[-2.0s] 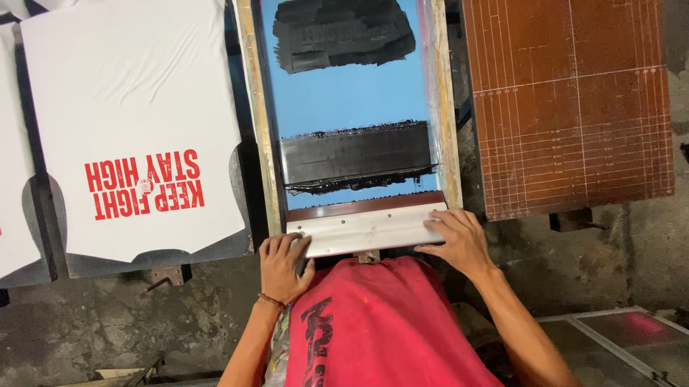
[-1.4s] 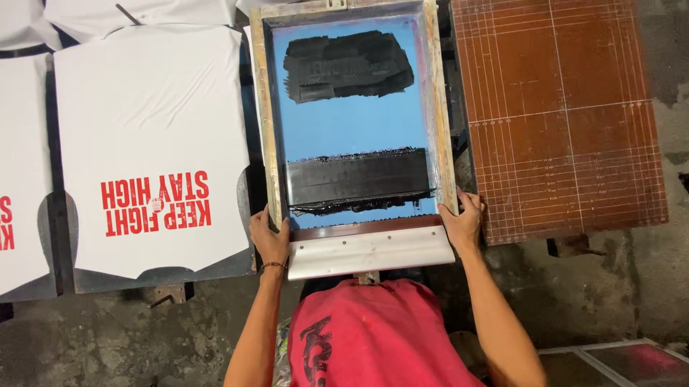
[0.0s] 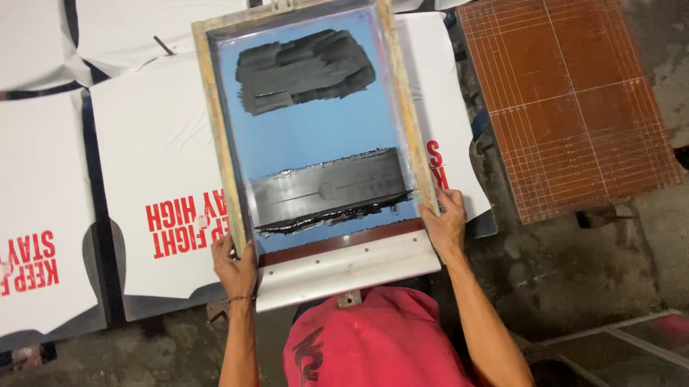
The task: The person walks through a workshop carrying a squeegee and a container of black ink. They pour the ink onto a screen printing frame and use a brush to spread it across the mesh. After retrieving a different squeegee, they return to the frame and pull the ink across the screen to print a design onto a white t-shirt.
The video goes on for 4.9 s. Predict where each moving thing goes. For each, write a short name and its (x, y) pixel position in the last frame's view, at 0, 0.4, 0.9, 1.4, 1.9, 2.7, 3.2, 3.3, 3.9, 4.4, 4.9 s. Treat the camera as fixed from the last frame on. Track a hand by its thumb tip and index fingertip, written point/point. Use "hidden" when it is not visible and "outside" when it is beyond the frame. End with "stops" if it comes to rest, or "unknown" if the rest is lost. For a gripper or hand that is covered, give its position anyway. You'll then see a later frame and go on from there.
wooden screen printing frame with blue mesh: (317, 140) (234, 173) (211, 182) (209, 184) (214, 184) (212, 163) (209, 172) (204, 180) (182, 187) (185, 182) (192, 173)
aluminum squeegee with red blade: (347, 269) (268, 295) (248, 303) (246, 305) (249, 307) (268, 313) (265, 313) (257, 312) (219, 305) (219, 301) (226, 288)
left hand: (251, 244)/(230, 230) (168, 274)/(149, 258) (150, 283)/(131, 270) (149, 283)/(130, 271) (154, 283)/(132, 270) (159, 295)/(131, 282) (152, 301)/(125, 289) (146, 300)/(121, 289) (117, 285)/(98, 270) (121, 281)/(102, 266) (128, 267)/(108, 254)
right hand: (422, 208)/(433, 185) (341, 231)/(349, 208) (316, 239)/(326, 217) (315, 241)/(325, 218) (320, 248)/(329, 222) (342, 247)/(354, 219) (337, 244)/(347, 217) (327, 245)/(336, 218) (290, 248)/(300, 224) (291, 245)/(301, 222) (294, 232)/(303, 211)

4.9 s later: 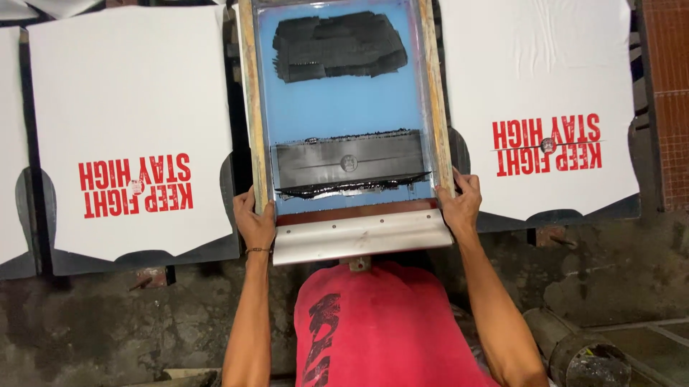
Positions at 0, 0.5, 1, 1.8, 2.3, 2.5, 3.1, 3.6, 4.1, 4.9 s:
left hand: (269, 202)/(251, 185) (269, 200)/(251, 183) (269, 203)/(252, 186) (349, 210)/(348, 195) (513, 213)/(515, 200) (534, 217)/(536, 204) (539, 211)/(543, 195) (538, 205)/(543, 188) stops
right hand: (438, 189)/(451, 168) (433, 190)/(447, 169) (430, 192)/(448, 171) (442, 205)/(443, 196) (552, 214)/(545, 202) (576, 209)/(566, 200) (574, 210)/(568, 208) (570, 206)/(567, 205) (572, 202)/(567, 202) (572, 201)/(565, 199)

